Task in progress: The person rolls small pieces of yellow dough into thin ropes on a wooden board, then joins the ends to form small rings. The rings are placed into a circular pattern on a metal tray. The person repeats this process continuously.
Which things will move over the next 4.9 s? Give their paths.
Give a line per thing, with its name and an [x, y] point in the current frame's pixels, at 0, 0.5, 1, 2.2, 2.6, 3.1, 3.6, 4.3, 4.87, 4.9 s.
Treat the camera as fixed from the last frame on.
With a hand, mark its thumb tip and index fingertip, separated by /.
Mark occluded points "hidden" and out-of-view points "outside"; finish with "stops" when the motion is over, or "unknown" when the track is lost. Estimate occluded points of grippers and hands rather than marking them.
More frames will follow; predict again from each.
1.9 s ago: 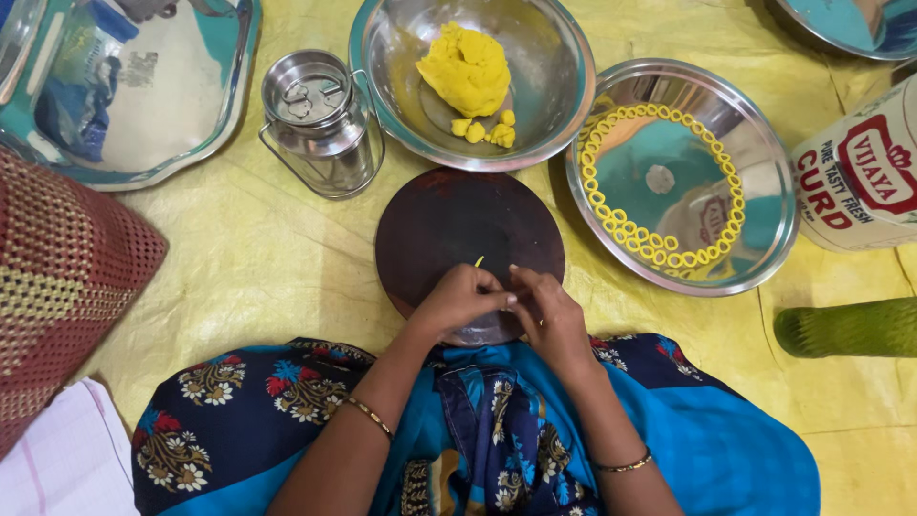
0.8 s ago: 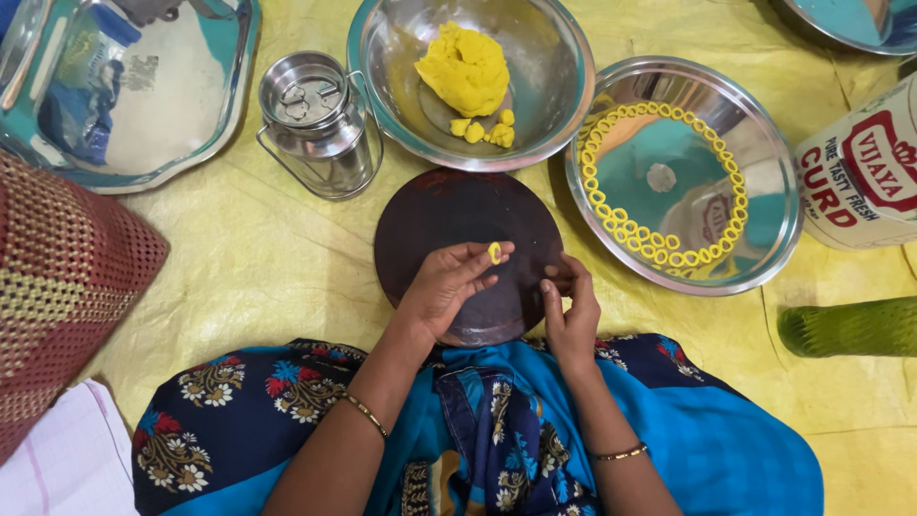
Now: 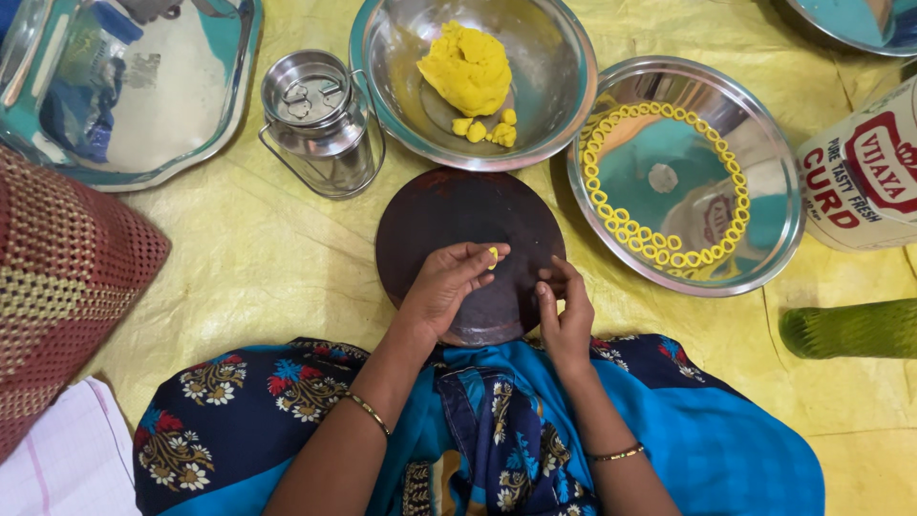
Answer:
small yellow dough ring: [493, 258] [491, 255] [494, 259] [491, 251] [515, 275] [524, 277] [518, 282] [537, 283] [701, 238] [700, 239]
thin yellow dough rope: hidden hidden hidden [460, 298] [428, 321] [427, 324] hidden hidden hidden hidden
left hand: [490, 255]/[496, 254] [484, 251]/[495, 253] [486, 253]/[498, 252] [489, 255]/[495, 254] [514, 282]/[510, 278] [513, 275]/[509, 270] [495, 262]/[509, 259] [503, 277]/[506, 267] [500, 264]/[500, 255] [501, 264]/[500, 254]
right hand: [541, 285]/[555, 260] [542, 286]/[554, 261] [541, 286]/[555, 261] [544, 286]/[554, 262] [547, 281]/[529, 269] [546, 283]/[531, 273] [545, 282]/[534, 270] [542, 282]/[544, 272] [705, 235]/[713, 226] [705, 237]/[712, 227]

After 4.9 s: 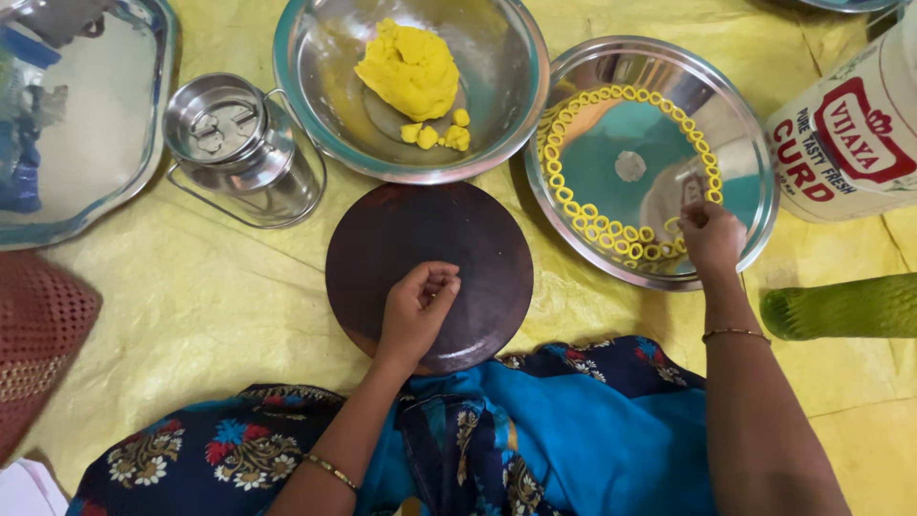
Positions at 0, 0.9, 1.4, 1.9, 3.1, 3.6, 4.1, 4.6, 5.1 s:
small yellow dough ring: [673, 225] [664, 231] [663, 234] [663, 233] [656, 240] stops
thin yellow dough rope: hidden hidden hidden hidden [407, 320] [450, 302] [403, 264] [420, 309] [422, 288]
left hand: [457, 283]/[457, 271] [458, 283]/[459, 270] [457, 282]/[457, 270] [455, 282]/[457, 270] [385, 328]/[380, 322] [449, 293]/[415, 250] [506, 242]/[474, 185] [503, 327]/[477, 257] [486, 286]/[449, 228]
right hand: [679, 221]/[686, 210] [681, 227]/[672, 215] [679, 230]/[669, 218] [675, 229]/[667, 221] [440, 301]/[436, 294] [520, 279]/[524, 266] [534, 276]/[538, 262] stops

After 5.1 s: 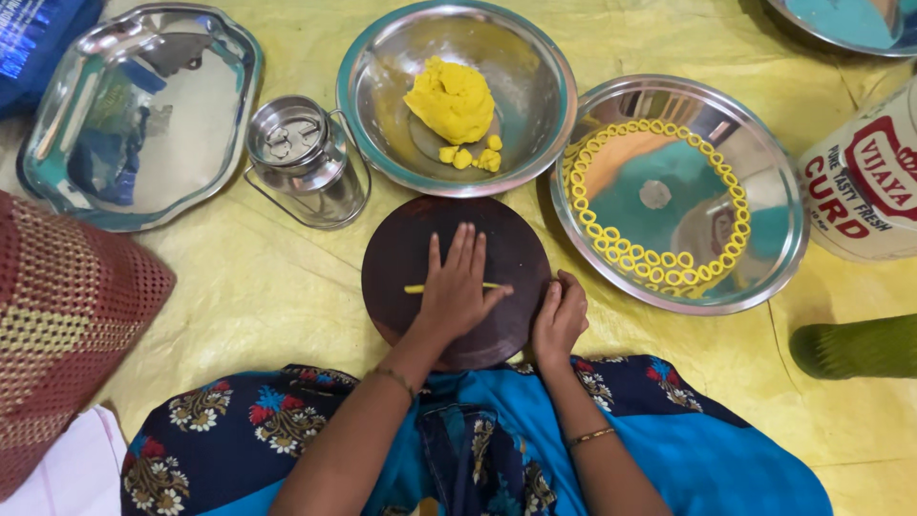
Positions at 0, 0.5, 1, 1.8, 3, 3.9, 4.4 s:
thin yellow dough rope: [450, 288] [457, 285] [459, 310] [462, 309] [446, 316] [475, 311] [484, 310]
left hand: [510, 290]/[478, 234] [516, 297]/[487, 234] [516, 344]/[490, 278] [519, 349]/[500, 281] [532, 362]/[524, 294] [460, 320]/[455, 313] [474, 314]/[469, 317]
right hand: [556, 286]/[562, 275] [556, 285]/[563, 273] [554, 286]/[560, 274] [558, 287]/[569, 273] [576, 288]/[587, 276] [498, 324]/[503, 312] [513, 312]/[519, 306]

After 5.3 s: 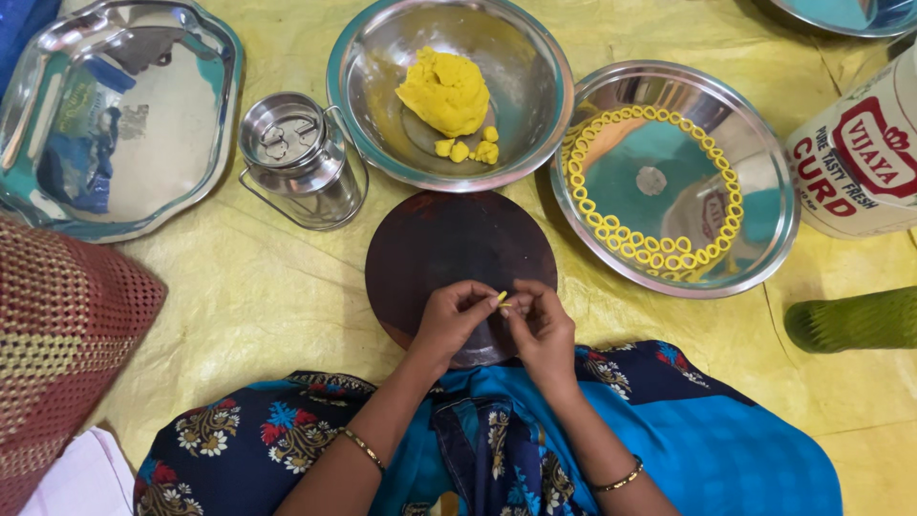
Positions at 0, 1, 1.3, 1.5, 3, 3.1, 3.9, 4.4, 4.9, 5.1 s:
thin yellow dough rope: [502, 298] [465, 332] [464, 331] [465, 332] hidden hidden [474, 278] [474, 279] hidden hidden
small yellow dough ring: hidden [494, 310] [497, 303] [500, 304] [503, 306] [502, 306] [503, 301] [505, 314] [494, 287] [487, 280]
left hand: [495, 301]/[498, 300] [487, 303]/[492, 309] [490, 302]/[497, 307] [492, 304]/[496, 308] [497, 301]/[498, 296] [498, 299]/[499, 289] [500, 299]/[502, 303] [505, 307]/[504, 310] [489, 289]/[493, 288] [481, 279]/[491, 277]
right hand: [508, 311]/[516, 285] [514, 302]/[512, 282] [504, 310]/[495, 287] [502, 312]/[494, 294] [511, 302]/[511, 282] [513, 302]/[514, 276] [510, 307]/[510, 281] [514, 309]/[509, 278] [527, 293]/[532, 270] [530, 291]/[536, 273]

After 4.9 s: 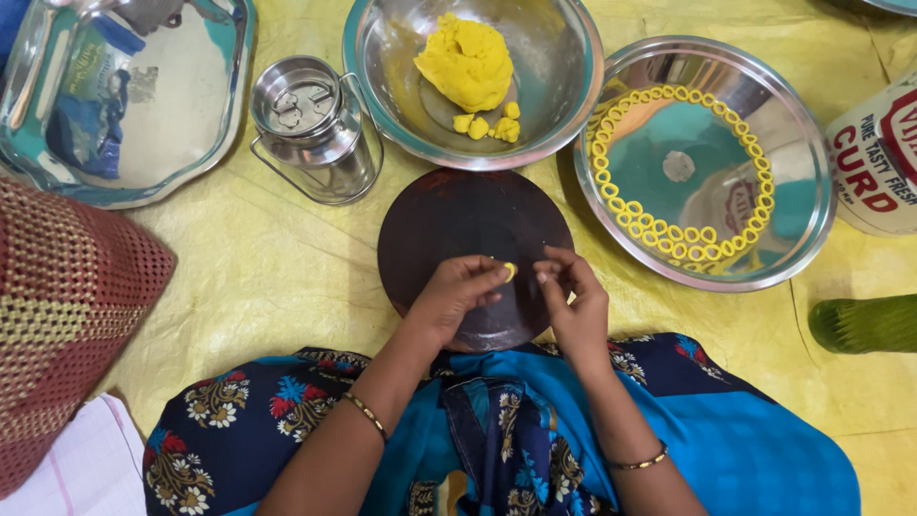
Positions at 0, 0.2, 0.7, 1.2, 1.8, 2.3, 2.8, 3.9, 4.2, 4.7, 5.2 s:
thin yellow dough rope: hidden hidden hidden [467, 308] [468, 301] [468, 300] [471, 293] [468, 289] stops
small yellow dough ring: [509, 271] [502, 263] [496, 257] [490, 252] [482, 248] [486, 244] [476, 241] [513, 237] [655, 216] [724, 225] [715, 225]
left hand: [503, 273]/[507, 271] [496, 262]/[506, 260] [493, 261]/[501, 254] [487, 256]/[492, 254] [476, 243]/[487, 246] [487, 255]/[488, 245] [478, 251]/[477, 246] [462, 245]/[473, 249] [457, 244]/[465, 248] [464, 240]/[476, 246] [471, 243]/[482, 252]
right hand: [542, 279]/[548, 255] [545, 276]/[551, 258] [536, 284]/[538, 273] [534, 284]/[535, 279] [537, 283]/[535, 276] [514, 296]/[516, 280] [516, 303]/[520, 287] [520, 244]/[526, 238] [661, 215]/[667, 213] [727, 222]/[734, 218] [718, 224]/[722, 217]

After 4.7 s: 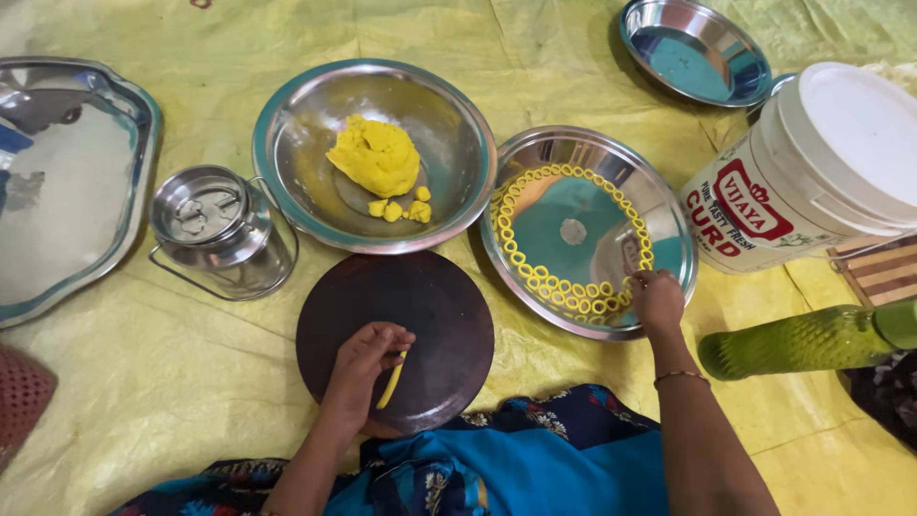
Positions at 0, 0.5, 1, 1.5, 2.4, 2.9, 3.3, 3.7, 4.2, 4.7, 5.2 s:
thin yellow dough rope: [393, 380] [396, 377] [398, 377] [396, 380] [418, 355] stops
round dark wooden board: [396, 343] [396, 343] [396, 343] [396, 343] [396, 343] [396, 343] [396, 343] [396, 343] [396, 343] [411, 328] [401, 335]
left hand: [387, 331]/[400, 335] [395, 333]/[407, 340] [400, 336]/[412, 337] [397, 336]/[410, 337] [447, 450]/[441, 442] [461, 439]/[439, 434] [456, 457]/[443, 441] [465, 466]/[457, 459] [460, 476]/[454, 463] [363, 361]/[329, 347] [326, 340]/[293, 336]
right hand: [631, 279]/[636, 275] [624, 281]/[626, 275] [635, 286]/[625, 278] [642, 283]/[633, 269] [592, 437]/[594, 419] [636, 429]/[629, 404] [498, 436]/[497, 416] [480, 470]/[483, 447] [470, 463]/[471, 450] [487, 318]/[496, 297] [466, 340]/[489, 309]

